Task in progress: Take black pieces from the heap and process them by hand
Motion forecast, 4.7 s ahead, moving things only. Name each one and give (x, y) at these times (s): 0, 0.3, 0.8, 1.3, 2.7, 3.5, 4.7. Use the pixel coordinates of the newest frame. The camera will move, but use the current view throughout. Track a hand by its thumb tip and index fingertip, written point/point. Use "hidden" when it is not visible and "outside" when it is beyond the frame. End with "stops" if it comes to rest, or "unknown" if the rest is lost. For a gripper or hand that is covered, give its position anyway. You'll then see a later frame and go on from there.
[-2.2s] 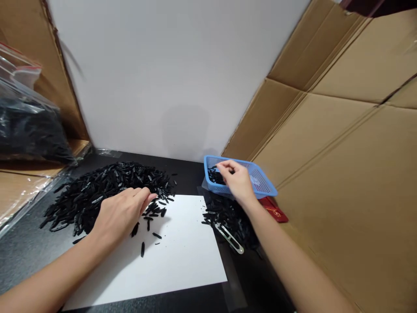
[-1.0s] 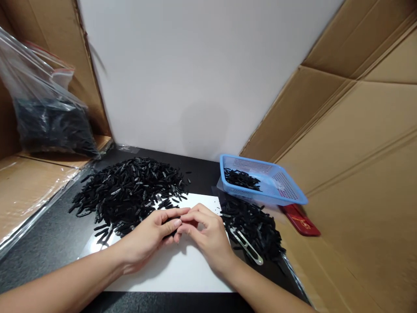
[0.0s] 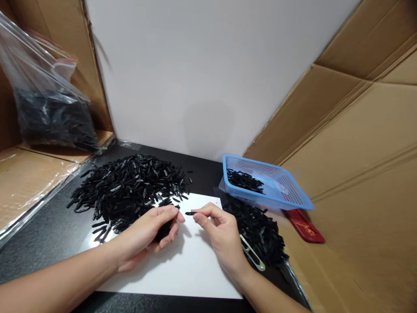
small black strip: (190, 213) (191, 216) (190, 222) (188, 220) (189, 221) (184, 223) (188, 219)
left hand: (182, 206)/(186, 222) (186, 212)/(186, 237) (192, 217)/(187, 237) (191, 217)/(184, 231) (191, 219)/(188, 228) (187, 222)/(183, 231) (192, 216)/(182, 226)
right hand: (193, 213)/(192, 218) (193, 214)/(191, 221) (191, 221)/(189, 227) (192, 221)/(190, 222) (192, 219)/(186, 217) (193, 223)/(184, 225) (195, 218)/(189, 215)

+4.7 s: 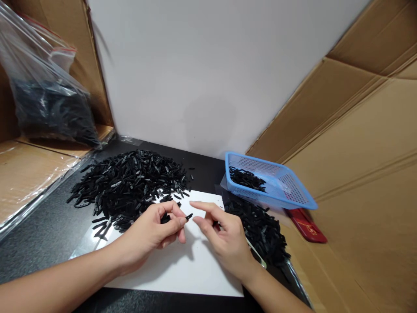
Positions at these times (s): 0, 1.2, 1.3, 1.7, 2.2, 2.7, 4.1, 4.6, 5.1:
handful of black pieces: (166, 220) (168, 224) (170, 224) (171, 218) (172, 229) (172, 232) (170, 219) (172, 217) (170, 213)
left hand: (194, 213)/(183, 223) (181, 214)/(187, 209) (180, 212)/(187, 208) (179, 203)/(182, 209) (186, 206)/(192, 217) (191, 208)/(188, 228) (193, 221)/(185, 226) (174, 229)/(188, 212) (188, 217)/(186, 210)
right hand: (197, 215)/(190, 212) (244, 208)/(235, 213) (240, 205)/(237, 213) (203, 211)/(197, 214) (187, 219)/(183, 225) (195, 219)/(191, 222) (192, 221)/(188, 219) (238, 209)/(232, 216) (211, 208)/(204, 208)

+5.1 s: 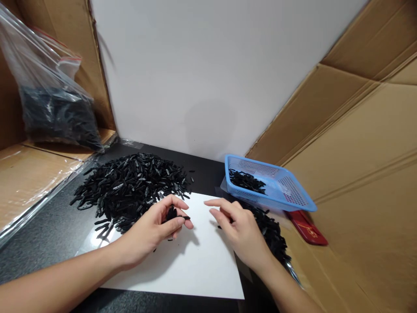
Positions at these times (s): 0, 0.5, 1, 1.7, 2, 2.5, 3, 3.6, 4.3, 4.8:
handful of black pieces: (171, 215) (170, 212) (172, 216) (166, 214) (166, 216) (171, 226) (167, 216) (166, 215) (167, 216) (168, 221)
small black strip: (186, 217) (193, 222) (194, 221) (220, 221) hidden hidden hidden hidden hidden hidden
small black strip: hidden hidden hidden (189, 215) (189, 218) (194, 227) (190, 219) (189, 217) (192, 220) (191, 223)
left hand: (189, 218)/(186, 211) (184, 206)/(187, 213) (188, 215)/(190, 214) (190, 210)/(184, 218) (190, 213)/(185, 221) (193, 222)/(190, 232) (188, 212)/(186, 219) (189, 211)/(184, 219) (190, 214)/(185, 224) (189, 221)/(187, 228)
right hand: (211, 210)/(204, 210) (197, 222)/(192, 218) (198, 224)/(194, 220) (219, 205)/(220, 220) (192, 219)/(191, 221) (196, 215)/(200, 227) (199, 234)/(198, 232) (203, 214)/(208, 236) (197, 223)/(192, 215) (196, 225)/(196, 228)

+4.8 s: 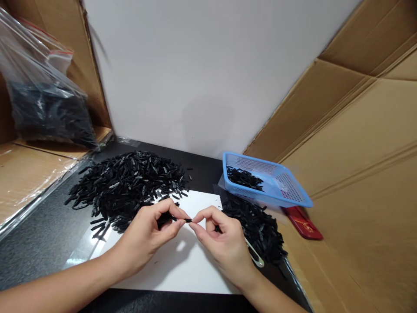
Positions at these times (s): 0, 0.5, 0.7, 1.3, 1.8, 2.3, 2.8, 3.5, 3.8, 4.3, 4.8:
handful of black pieces: (165, 220) (167, 230) (168, 234) (165, 220) (163, 214) hidden hidden (167, 223) (169, 227) (170, 229) (169, 225)
small black strip: (188, 221) (189, 223) (189, 225) (189, 221) (189, 218) (192, 217) (195, 215) hidden hidden hidden hidden
small black strip: hidden hidden hidden hidden hidden hidden (183, 211) (189, 219) (187, 221) (186, 224) (189, 220)
left hand: (185, 219)/(185, 226) (178, 226)/(184, 232) (178, 227)/(185, 237) (183, 219)/(184, 227) (186, 214)/(181, 223) (176, 195)/(184, 207) (184, 206)/(182, 212) (192, 216)/(186, 231) (187, 223)/(185, 230) (184, 225)/(182, 235) (188, 221)/(183, 233)
right hand: (193, 223)/(193, 226) (193, 225)/(193, 228) (194, 230)/(194, 233) (200, 222)/(197, 222) (197, 219)/(190, 211) (197, 218)/(190, 214) (199, 216)/(191, 218) (197, 218)/(193, 219) (195, 220)/(189, 222) (193, 224)/(186, 225) (206, 214)/(200, 220)

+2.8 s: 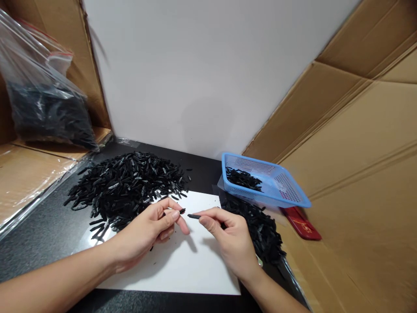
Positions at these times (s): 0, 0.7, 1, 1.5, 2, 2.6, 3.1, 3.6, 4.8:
small black strip: (182, 211) (188, 220) (186, 222) (185, 224) (188, 220) (186, 215) (184, 217) (187, 218) (189, 223)
left hand: (183, 207)/(181, 213) (191, 217)/(185, 232) (186, 223)/(184, 231) (183, 226)/(181, 236) (187, 222)/(183, 233) (187, 219)/(184, 232) (183, 225)/(180, 235) (191, 219)/(183, 229) (188, 226)/(182, 237)
right hand: (198, 216)/(191, 219) (196, 219)/(192, 220) (194, 220)/(188, 223) (192, 225)/(185, 225) (205, 215)/(199, 220) (192, 222)/(185, 225) (192, 219)/(185, 227) (191, 220)/(186, 227) (198, 212)/(193, 214)

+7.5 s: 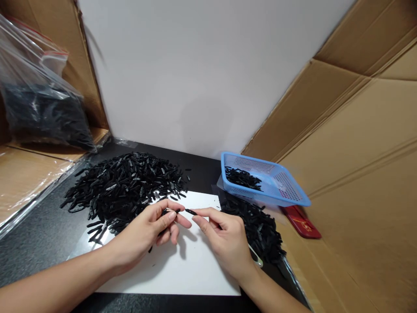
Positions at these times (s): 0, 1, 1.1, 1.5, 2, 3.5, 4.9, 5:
small black strip: hidden (183, 216) (185, 214) (190, 210) (190, 212) (187, 214) hidden hidden
small black strip: hidden hidden hidden hidden hidden (179, 207) (188, 216) (189, 215)
left hand: (185, 208)/(186, 211) (184, 212)/(183, 210) (182, 209)/(183, 210) (176, 218)/(184, 209) (183, 211)/(186, 215) (181, 208)/(182, 209) (182, 224)/(186, 216) (178, 228)/(186, 210)
right hand: (195, 216)/(189, 217) (188, 216)/(182, 214) (191, 214)/(185, 213) (194, 208)/(189, 209) (195, 207)/(195, 219) (193, 213)/(188, 215) (190, 218)/(183, 213) (191, 217)/(184, 214)

